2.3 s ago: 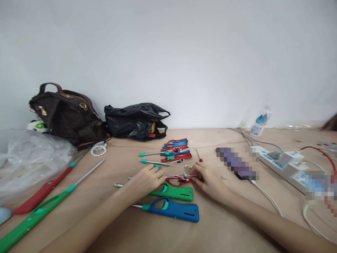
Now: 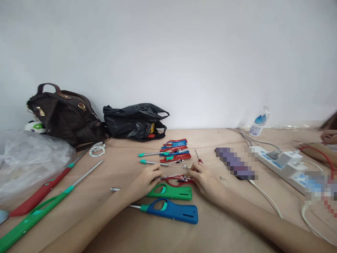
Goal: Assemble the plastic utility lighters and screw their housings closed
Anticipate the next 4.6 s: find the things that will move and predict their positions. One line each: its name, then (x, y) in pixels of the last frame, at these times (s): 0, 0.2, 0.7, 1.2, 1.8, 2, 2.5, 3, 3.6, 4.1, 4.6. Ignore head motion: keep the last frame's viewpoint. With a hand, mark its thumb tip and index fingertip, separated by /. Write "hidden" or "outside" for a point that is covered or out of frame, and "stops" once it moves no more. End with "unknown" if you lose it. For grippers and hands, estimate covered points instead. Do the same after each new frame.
left hand: (159, 177)/(162, 182) (159, 177)/(160, 183) (162, 180)/(161, 185) (164, 180)/(162, 185) (170, 176)/(169, 179) (171, 175)/(171, 180) (169, 176)/(171, 179) (170, 175)/(170, 180) stops
right hand: (194, 176)/(188, 181) (193, 177)/(188, 181) (193, 177)/(188, 180) (188, 179)/(187, 181) (187, 178)/(185, 182) (186, 177)/(186, 182) (186, 180)/(185, 183) (186, 180)/(184, 183) (184, 180)/(182, 181) stops

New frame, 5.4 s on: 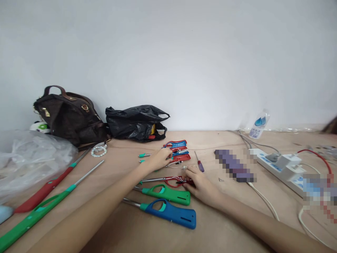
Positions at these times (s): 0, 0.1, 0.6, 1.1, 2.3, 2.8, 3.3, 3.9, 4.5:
small teal trigger: (161, 165) (160, 166) (154, 169) (169, 180) (176, 181) stops
left hand: (171, 158)/(170, 160) (171, 157)/(168, 160) (152, 169)/(157, 170) (167, 178)/(168, 182) (174, 178)/(177, 180) (176, 177)/(177, 181) (174, 176)/(178, 180) (173, 176)/(178, 180) (171, 183)/(177, 187)

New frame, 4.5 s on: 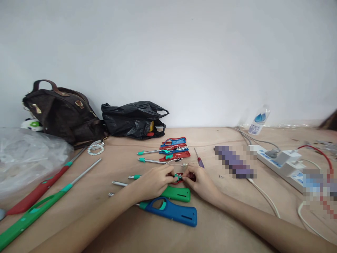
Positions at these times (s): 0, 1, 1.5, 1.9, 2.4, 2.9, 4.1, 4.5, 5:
red lighter housing cover: (177, 155) (177, 155) (177, 155) (177, 155) (177, 155) (177, 155) (176, 150) (179, 150) (182, 164)
left hand: (170, 181)/(176, 184) (166, 172)/(174, 175) (166, 173)/(172, 177) (166, 173)/(170, 177) (165, 173)/(170, 177) (163, 171)/(170, 175) (158, 161)/(164, 164) (156, 156)/(162, 146) (163, 166)/(169, 164)
right hand: (186, 177)/(185, 181) (182, 177)/(183, 179) (183, 177)/(181, 178) (182, 178)/(181, 181) (184, 176)/(181, 178) (183, 177)/(179, 179) (187, 149)/(186, 151) (185, 146)/(187, 150) (190, 167)/(189, 161)

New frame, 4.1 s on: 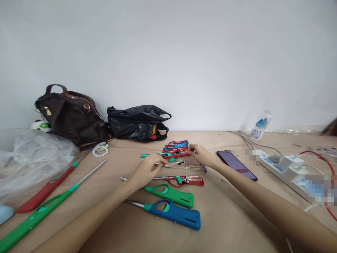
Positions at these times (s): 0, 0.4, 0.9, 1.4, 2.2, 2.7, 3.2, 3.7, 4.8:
red lighter housing cover: (179, 153) (182, 152) (186, 166) (185, 176) (185, 179) (185, 180) (185, 180) (186, 177) (183, 180)
left hand: (162, 163)/(168, 166) (160, 158)/(166, 149) (167, 168)/(173, 166) (168, 175)/(175, 173) (167, 177)/(172, 176) (168, 178)/(172, 178) (167, 177)/(168, 183) (164, 174)/(169, 177) (171, 177)/(175, 172)
right hand: (190, 152)/(189, 154) (189, 149)/(190, 153) (193, 169)/(193, 164) (194, 180)/(195, 175) (193, 185)/(193, 178) (193, 185)/(193, 178) (193, 186)/(194, 179) (193, 185)/(191, 179) (185, 180)/(185, 179)

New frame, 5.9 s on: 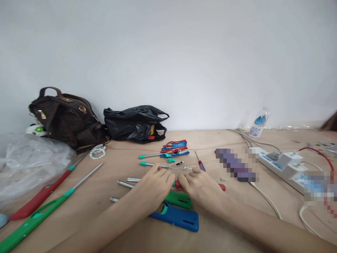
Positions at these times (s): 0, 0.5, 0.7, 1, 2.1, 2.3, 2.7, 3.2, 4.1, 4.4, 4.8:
red utility lighter body with metal nozzle: (179, 185) (178, 183) (169, 166) (174, 174) (175, 181) stops
red lighter housing cover: (180, 185) (179, 183) (176, 166) (178, 173) (179, 180) stops
left hand: (167, 184)/(167, 189) (167, 181)/(167, 186) (159, 165)/(157, 168) (167, 174)/(173, 169) (176, 186)/(177, 184) stops
right hand: (185, 181)/(184, 188) (181, 179)/(183, 185) (185, 173)/(189, 172) (187, 173)/(188, 174) (227, 179)/(222, 179) (227, 179)/(222, 180) (225, 179)/(223, 182) (226, 181)/(224, 182) (193, 176)/(192, 178) (191, 172)/(190, 174) (199, 182)/(198, 180)

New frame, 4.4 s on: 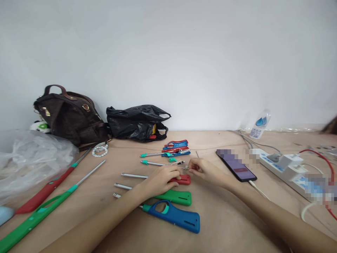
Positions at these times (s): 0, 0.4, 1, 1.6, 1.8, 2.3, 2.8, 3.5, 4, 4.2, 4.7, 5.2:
small purple-handled screwdriver: (199, 157) (199, 157) (199, 157) (199, 157) (199, 157) (199, 157) (199, 157) (204, 155) (201, 154) (199, 156) (197, 157) (190, 159)
right hand: (192, 171)/(191, 173) (200, 181)/(199, 180) (195, 178)/(194, 181) (190, 177)/(192, 180) (190, 177)/(193, 181) (188, 177)/(190, 177) (187, 176)/(190, 177) (209, 157)/(212, 160) (204, 145)/(204, 147) (202, 148)/(202, 150) (200, 149)/(199, 151) (184, 154)/(188, 157)

